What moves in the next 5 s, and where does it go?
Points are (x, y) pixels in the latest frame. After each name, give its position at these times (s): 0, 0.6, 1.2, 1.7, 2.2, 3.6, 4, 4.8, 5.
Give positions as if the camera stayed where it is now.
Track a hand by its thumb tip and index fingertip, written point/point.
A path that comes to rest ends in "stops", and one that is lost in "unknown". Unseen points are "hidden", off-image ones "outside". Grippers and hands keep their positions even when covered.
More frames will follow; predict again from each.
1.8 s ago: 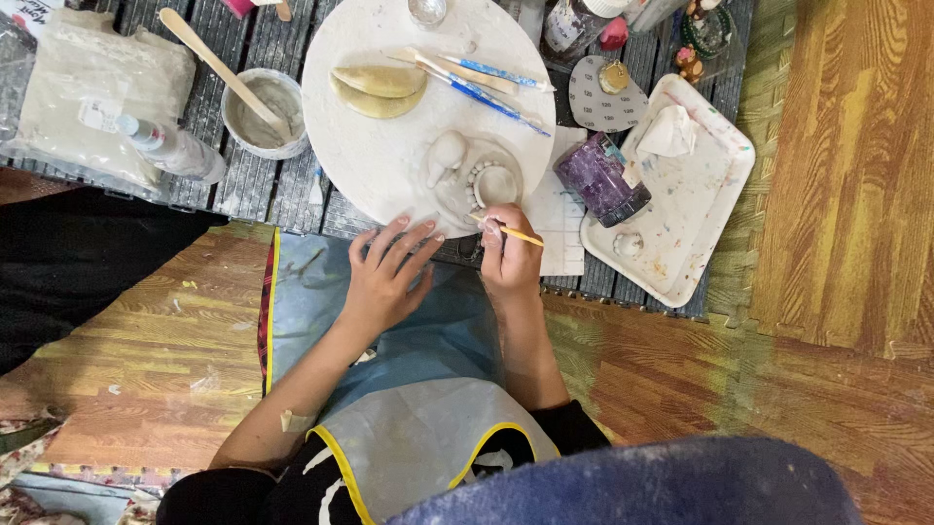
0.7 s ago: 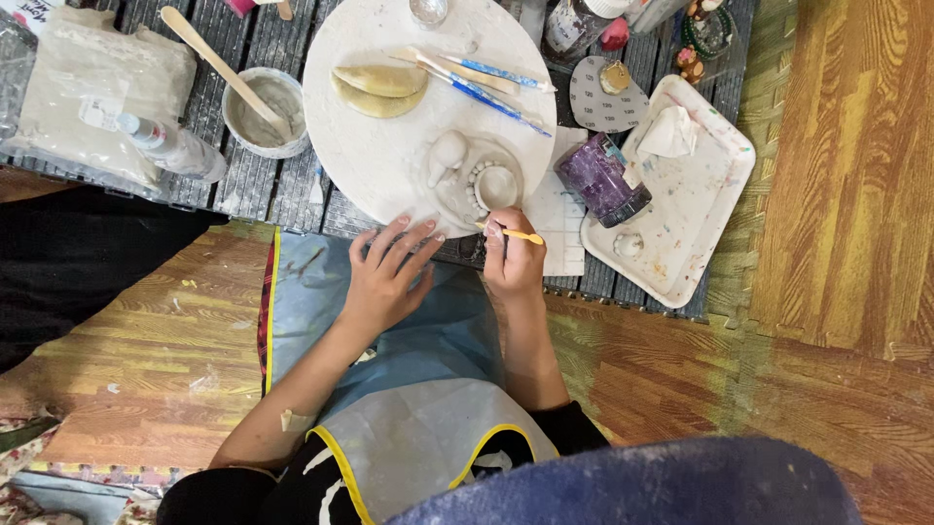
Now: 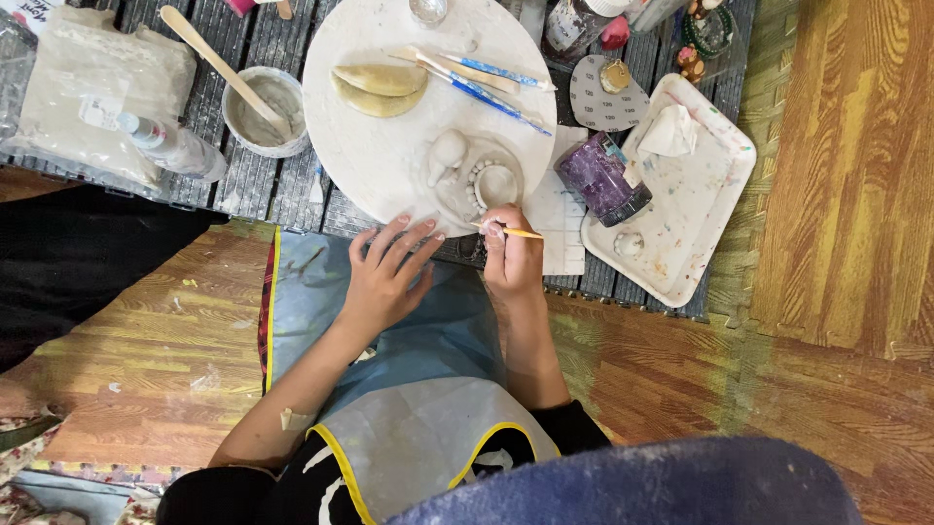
yellow sculpting tool: (511, 230) (538, 224) (529, 221) (517, 223) (514, 223) (505, 223) (504, 225) (489, 260) (490, 261)
left hand: (426, 266)/(439, 239) (444, 270)/(430, 212) (424, 263)/(415, 249) (417, 258)/(401, 253) (430, 281)/(414, 277) (404, 252)/(386, 209) (409, 235)/(395, 191) (400, 246)/(384, 211) (399, 245)/(385, 210)
right hand: (492, 220)/(487, 221) (531, 220)/(517, 216) (527, 217)/(511, 216) (513, 217)/(498, 219) (512, 219)/(496, 219) (496, 216)/(483, 217) (493, 219)/(481, 222) (469, 247)/(471, 242) (469, 247)/(471, 240)

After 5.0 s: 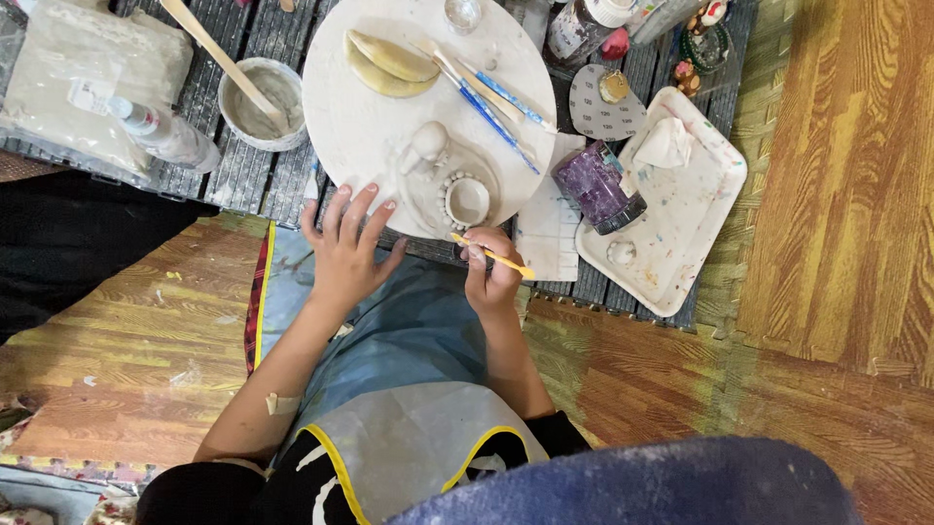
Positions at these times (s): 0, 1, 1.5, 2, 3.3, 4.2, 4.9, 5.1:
right hand: (473, 243)/(475, 236) (471, 243)/(470, 238) (474, 243)/(472, 237) (467, 246)/(467, 242) (492, 243)/(485, 239) (463, 246)/(460, 242) stops

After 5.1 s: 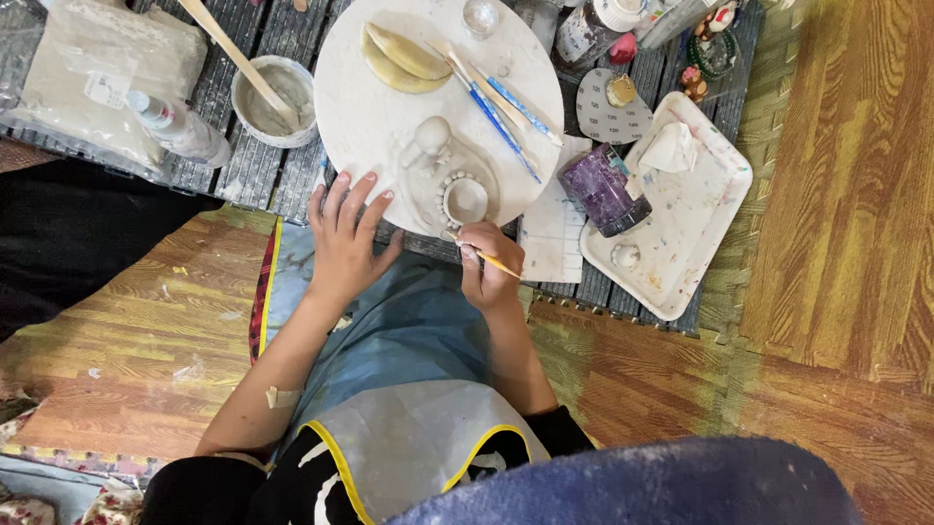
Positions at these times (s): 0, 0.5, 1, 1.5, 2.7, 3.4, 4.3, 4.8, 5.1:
yellow sculpting tool: (489, 258) (491, 255) (494, 254) (488, 257) (509, 225) (503, 227) (496, 231) (504, 226) (504, 228)
left hand: (398, 230)/(387, 194) (397, 230)/(386, 194) (398, 231)/(387, 193) (397, 231)/(386, 194) (442, 271)/(421, 222) (446, 287)/(444, 262) (425, 261)/(417, 219) (424, 280)/(418, 278) (425, 262)/(403, 266)
right hand: (465, 240)/(466, 238) (471, 241)/(470, 240) (473, 242)/(469, 239) (467, 243)/(465, 240) (508, 223)/(491, 222) (502, 225)/(485, 224) (489, 227)/(477, 228) (500, 224)/(487, 225) (501, 222)/(486, 225)

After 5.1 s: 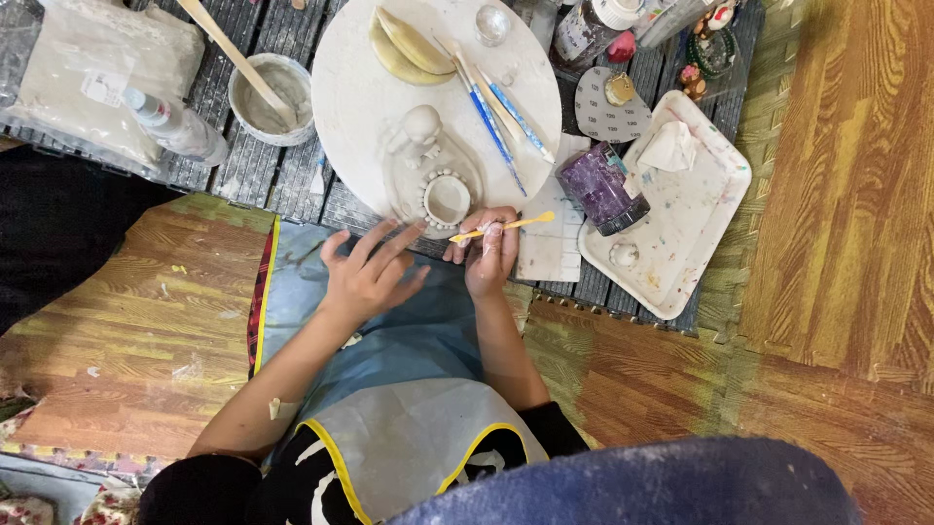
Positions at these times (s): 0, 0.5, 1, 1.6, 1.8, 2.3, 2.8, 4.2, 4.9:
yellow sculpting tool: (502, 227) (499, 229) (542, 254) (534, 241) stops
left hand: (423, 262)/(401, 266) (446, 283)/(423, 274) (389, 242)/(384, 231) (409, 252)/(410, 230) stops
right hand: (499, 222)/(484, 224) (495, 225)/(482, 225) (521, 240)/(522, 237) (511, 235)/(519, 227) stops

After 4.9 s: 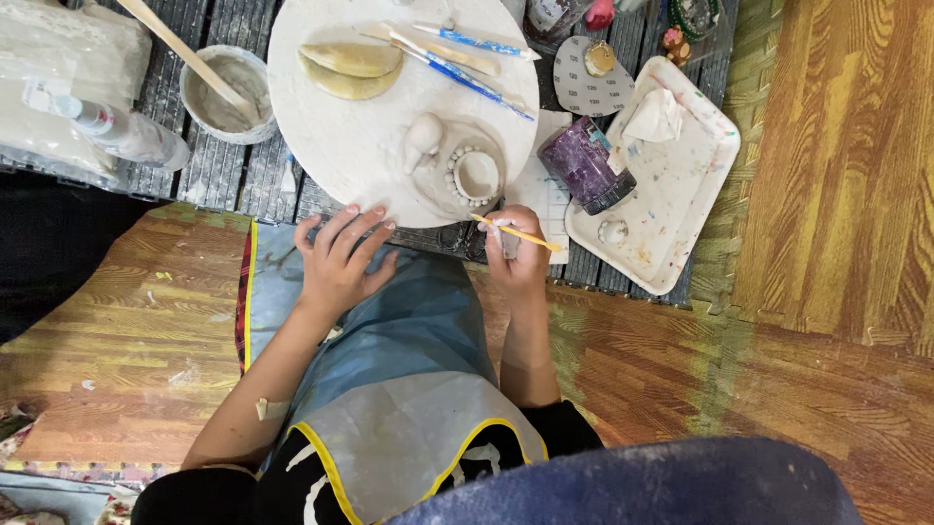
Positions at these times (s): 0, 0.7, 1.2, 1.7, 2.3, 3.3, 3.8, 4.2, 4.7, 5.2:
yellow sculpting tool: (515, 232) (511, 233) (510, 233) (506, 240) (495, 254) (498, 261) (520, 226) (499, 235) stops
left hand: (392, 249)/(388, 227) (392, 249)/(389, 226) (391, 250)/(388, 227) (389, 248)/(386, 224) (388, 247)/(383, 224) (386, 245)/(384, 223) (386, 262)/(372, 222) (397, 251)/(381, 218) (405, 262)/(387, 216) (401, 267)/(379, 213)
right hand: (490, 227)/(499, 219) (486, 225)/(497, 217) (483, 228)/(494, 218) (480, 231)/(490, 221) (473, 235)/(482, 231) (478, 243)/(484, 236) (511, 208)/(506, 196) (491, 212)/(488, 203) stops

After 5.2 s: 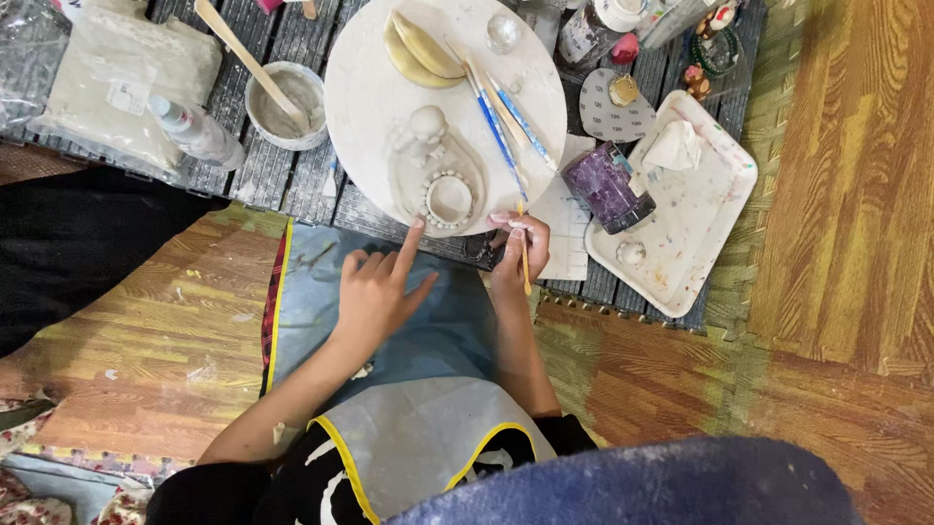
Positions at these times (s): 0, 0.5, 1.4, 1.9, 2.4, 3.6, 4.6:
yellow sculpting tool: (524, 248) (522, 251) (517, 252) (520, 255) (519, 256) (496, 267) (500, 264)
left hand: (431, 272)/(416, 217) (439, 293)/(449, 263) (419, 269)/(400, 273) (442, 274)/(435, 241) (405, 265)/(390, 265) (432, 282)/(406, 234) (442, 281)/(418, 231)
right hand: (518, 228)/(515, 220) (517, 230)/(514, 223) (510, 233)/(509, 224) (513, 234)/(514, 225) (513, 236)/(514, 227) (489, 244)/(496, 237) (490, 240)/(500, 235)

